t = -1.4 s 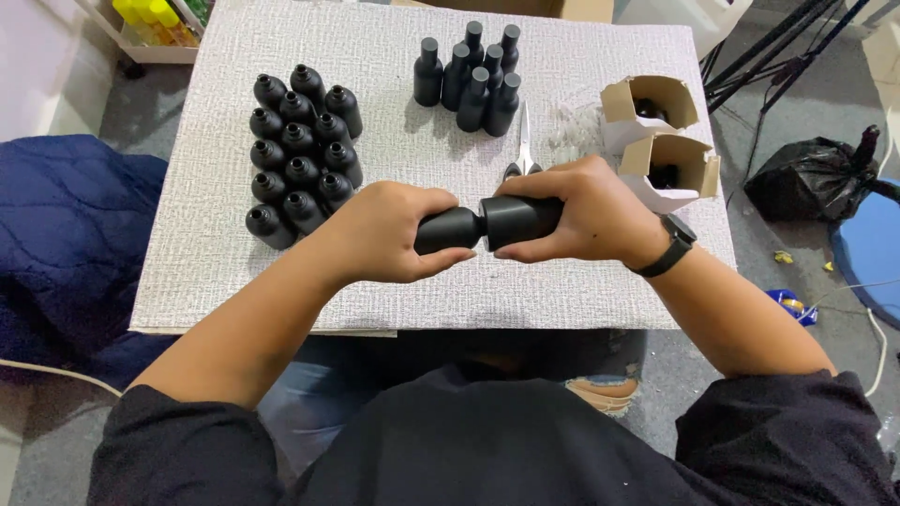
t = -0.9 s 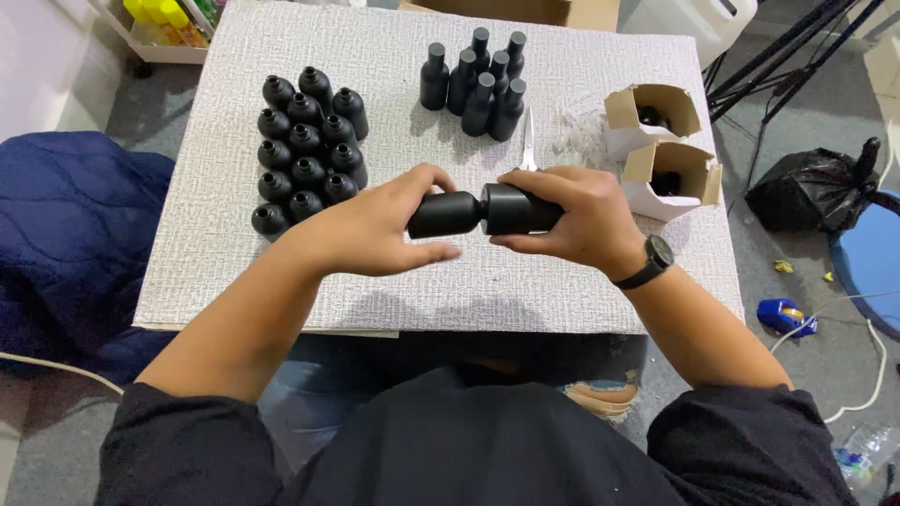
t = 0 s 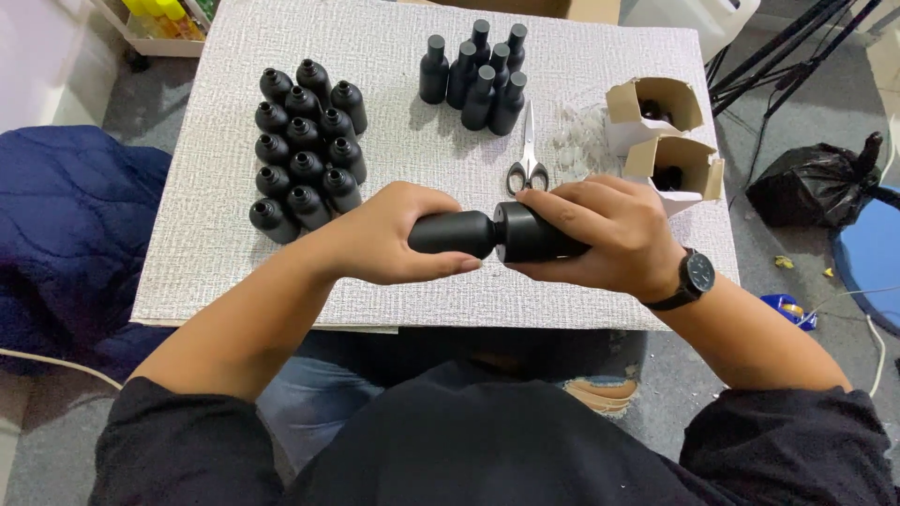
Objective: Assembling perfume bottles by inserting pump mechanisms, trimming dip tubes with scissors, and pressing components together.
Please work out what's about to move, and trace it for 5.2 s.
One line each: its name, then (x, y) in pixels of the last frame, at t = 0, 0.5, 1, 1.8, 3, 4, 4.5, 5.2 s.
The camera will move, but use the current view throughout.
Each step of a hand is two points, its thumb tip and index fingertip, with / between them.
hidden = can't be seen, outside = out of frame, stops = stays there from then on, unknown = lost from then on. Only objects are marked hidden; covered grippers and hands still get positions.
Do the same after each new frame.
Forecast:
left hand: (478, 259)/(457, 253) (476, 270)/(460, 248) (473, 275)/(460, 242) (455, 216)/(453, 252) (480, 272)/(465, 235) (477, 255)/(456, 273) (477, 266)/(461, 254) (465, 274)/(454, 234)
right hand: (510, 246)/(520, 200) (516, 263)/(524, 212) (521, 270)/(521, 212) (510, 235)/(524, 193) (526, 263)/(537, 207) (513, 261)/(523, 216) (517, 274)/(523, 219) (504, 268)/(502, 216)

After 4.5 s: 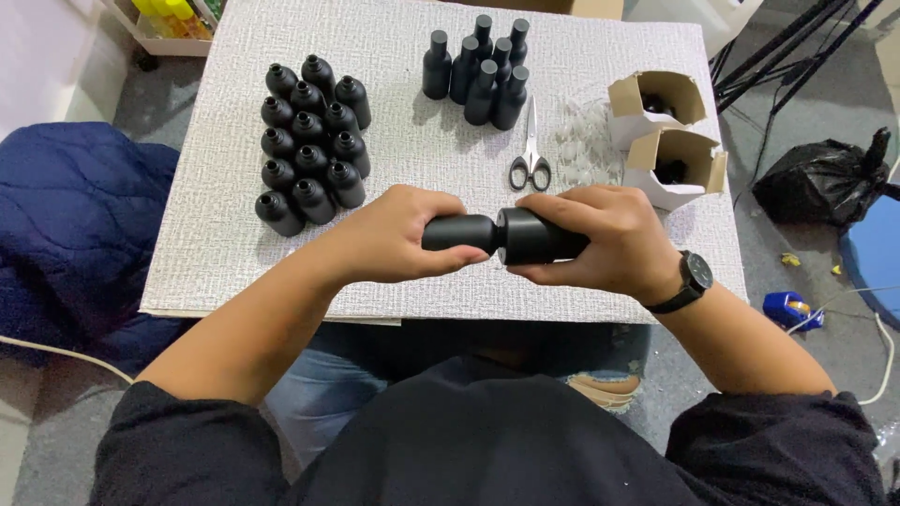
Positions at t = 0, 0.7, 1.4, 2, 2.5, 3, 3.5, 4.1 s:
matte black perfume bottle: (456, 235) (446, 234) (440, 241) (445, 228) (445, 225) (446, 231) (407, 209) (447, 228)
black cylindrical pressing tool: (543, 236) (528, 231) (530, 235) (537, 224) (534, 227) (527, 227) (630, 213) (627, 238)
left hand: (477, 254)/(462, 244) (466, 263)/(455, 225) (463, 236)/(450, 256) (471, 228)/(464, 232) (468, 239)/(456, 229) (468, 253)/(455, 220) (420, 226)/(420, 206) (423, 208)/(482, 230)
right hand: (517, 264)/(522, 208) (505, 258)/(503, 208) (503, 260)/(506, 208) (509, 255)/(508, 197) (510, 261)/(505, 200) (504, 256)/(500, 202) (622, 230)/(646, 199) (613, 241)/(634, 200)

